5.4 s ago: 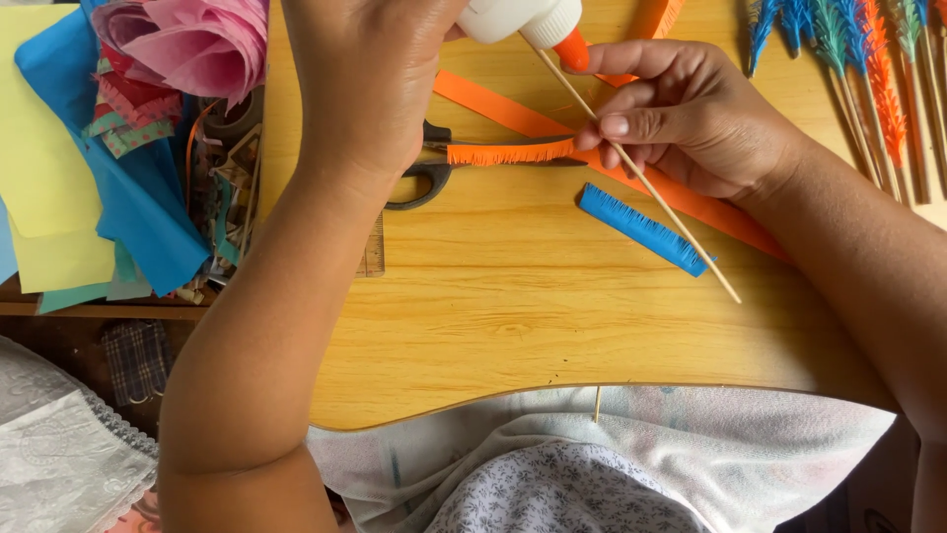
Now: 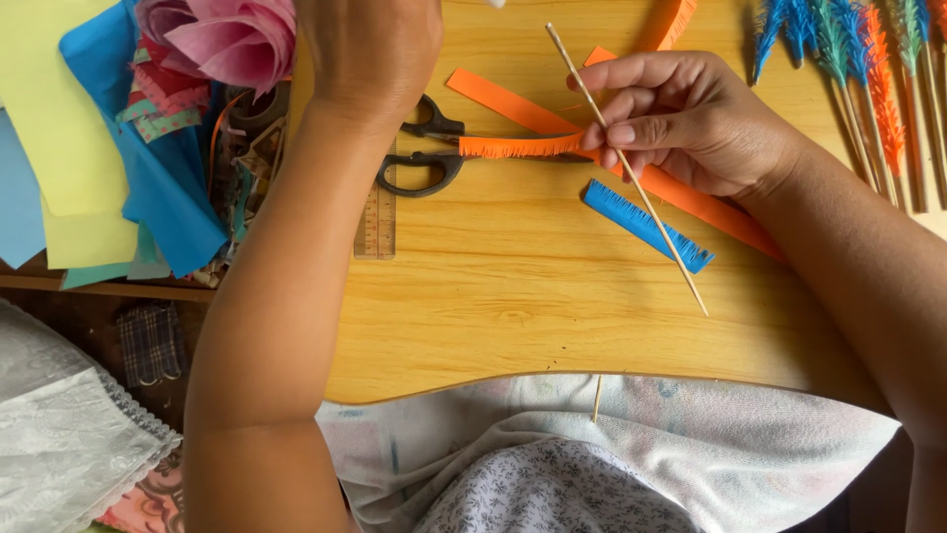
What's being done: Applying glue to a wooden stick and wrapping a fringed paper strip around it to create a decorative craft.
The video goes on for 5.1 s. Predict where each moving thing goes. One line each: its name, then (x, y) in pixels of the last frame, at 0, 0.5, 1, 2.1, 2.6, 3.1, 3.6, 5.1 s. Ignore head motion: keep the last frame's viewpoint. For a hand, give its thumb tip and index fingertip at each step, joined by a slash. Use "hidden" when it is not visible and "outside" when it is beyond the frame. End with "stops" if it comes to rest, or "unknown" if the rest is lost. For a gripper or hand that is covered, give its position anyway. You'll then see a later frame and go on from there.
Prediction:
wooden skewer stick: (627, 169) (620, 167) (621, 167) (621, 146) (571, 119) (557, 135) (555, 128) (548, 143)
orange fringed paper strip: (571, 144) (583, 158) (576, 155) (685, 25) (623, 87) (651, 75) (651, 73) hidden
right hand: (618, 140)/(581, 81) (608, 135)/(573, 78) (609, 137)/(578, 92) (617, 119)/(608, 81) (640, 64)/(649, 57) (750, 39)/(742, 41) (755, 185)/(732, 181) unknown

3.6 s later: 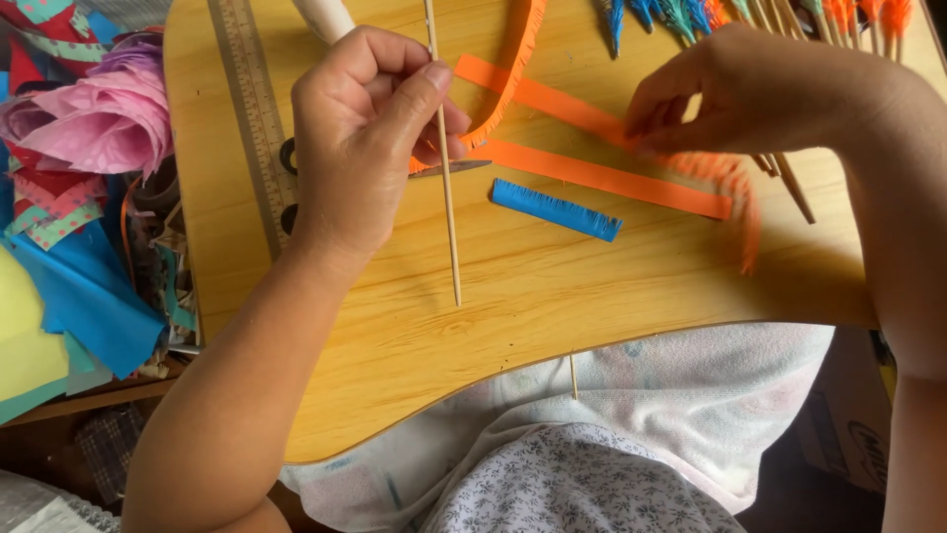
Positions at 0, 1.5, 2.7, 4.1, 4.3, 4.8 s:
wooden skewer stick: (442, 145) (435, 163) (415, 170) (385, 123) (411, 121) (420, 128)
orange fringed paper strip: (515, 74) hidden (503, 142) (541, 99) (557, 96) (552, 167)
left hand: (444, 72)/(433, 77) (445, 85)/(440, 93) (418, 66)/(428, 80) (477, 104)/(443, 46) (490, 118)/(472, 63) (442, 128)/(502, 39)

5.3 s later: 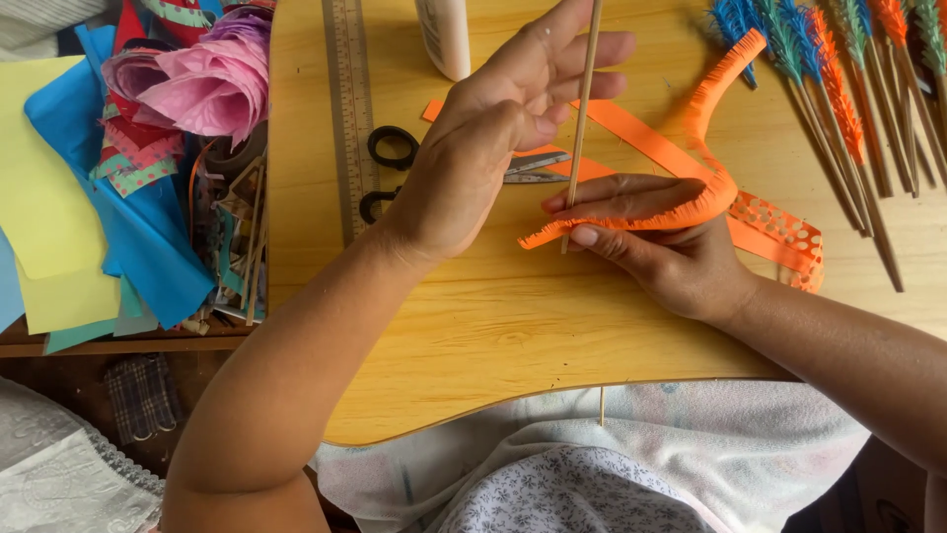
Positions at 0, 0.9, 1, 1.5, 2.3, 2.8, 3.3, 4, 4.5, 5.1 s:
wooden skewer stick: (584, 96) (595, 99) (583, 103) (577, 104) (584, 97) (585, 103) (670, 141) (678, 142) (664, 153) (664, 149)
orange fringed paper strip: (713, 200) (718, 196) (718, 202) (712, 202) (718, 196) (770, 100) (873, 26) (908, 63) (928, 74) (917, 70)
left hand: (545, 128)/outside (518, 123)/(582, 10) (516, 135)/(584, 14) (516, 164)/(611, 17) (596, 136)/(624, 125) (596, 125)/(596, 108) (630, 207)/(642, 193) (618, 208)/(627, 196) (613, 208)/(622, 199) (611, 204)/(627, 196)
right hand: (580, 232)/(559, 219) (586, 231)/(568, 209) (582, 239)/(560, 221) (578, 241)/(558, 226) (580, 231)/(560, 214) (711, 94)/(693, 90) (806, 25)/(802, 12) (827, 35)/(865, 31) (850, 35)/(881, 48) (848, 40)/(885, 2)

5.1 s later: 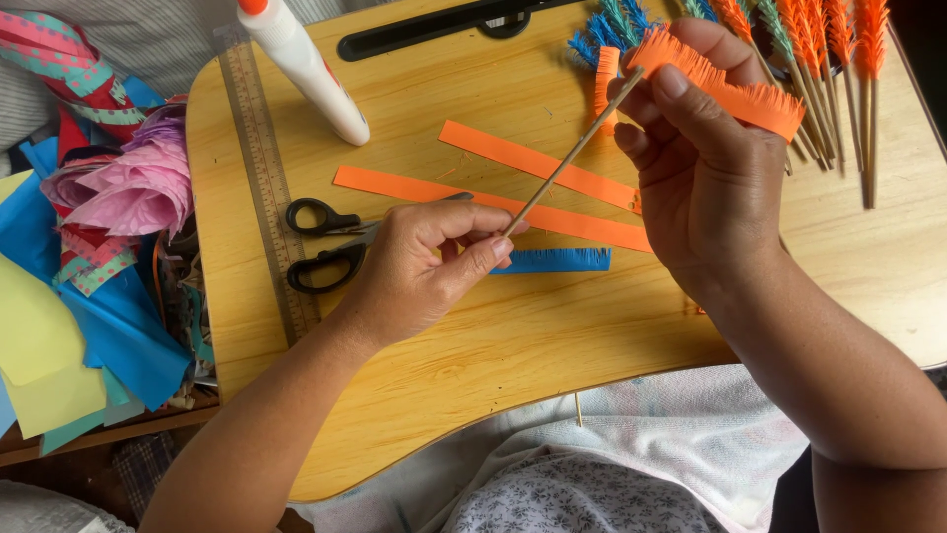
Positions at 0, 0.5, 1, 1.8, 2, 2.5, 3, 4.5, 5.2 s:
wooden skewer stick: (543, 188) (541, 194) (547, 187) (550, 177) (548, 177) (545, 176) (540, 180) (554, 195) (556, 203)
orange fringed paper strip: (728, 92) (730, 91) (729, 92) (731, 93) (735, 94) (726, 92) (720, 88) (718, 94) (716, 106)
left hand: (507, 245)/(522, 234) (504, 246)/(525, 229) (502, 241)/(525, 235) (501, 225)/(518, 232) (500, 224)/(517, 233) (503, 223)/(519, 231) (501, 223)/(519, 231) (510, 234)/(531, 249) (516, 242)/(537, 258)
right hand: (664, 77)/(691, 36) (662, 72)/(690, 34) (661, 73)/(681, 33) (664, 67)/(681, 19) (664, 72)/(681, 18) (663, 76)/(676, 20) (665, 79)/(672, 16) (654, 85)/(677, 40) (655, 103)/(671, 43)

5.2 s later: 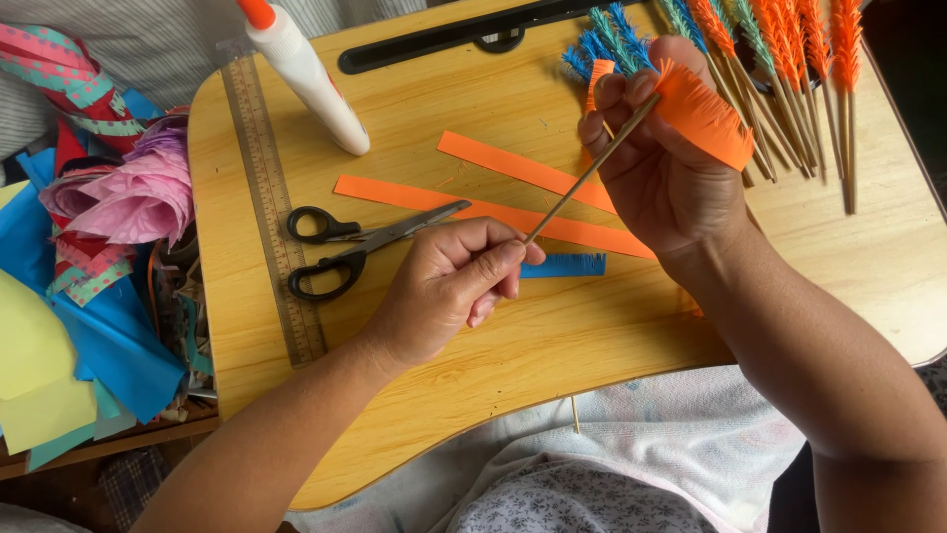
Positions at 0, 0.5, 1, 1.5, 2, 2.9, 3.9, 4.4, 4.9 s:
wooden skewer stick: (555, 210) (558, 213) (557, 209) (558, 208) (561, 211) (553, 201) (571, 236) (583, 282) (588, 272)
orange fringed paper strip: (706, 118) (710, 123) (707, 115) (713, 118) (711, 120) (701, 123) (712, 141) (697, 187) (697, 186)
left hand: (517, 248)/(537, 264) (521, 254)/(537, 270) (518, 251)/(538, 269) (514, 250)/(535, 267) (519, 253)/(537, 270) (513, 245)/(522, 260) (529, 265)/(533, 272) (631, 172)/(689, 167) (632, 138)/(641, 151)
right hand: (649, 115)/(662, 59) (649, 114)/(665, 33) (651, 110)/(652, 21) (651, 101)/(660, 24) (658, 112)/(672, 49) (643, 104)/(639, 4) (658, 132)/(635, 12) (610, 141)/(579, 75) (638, 149)/(615, 112)

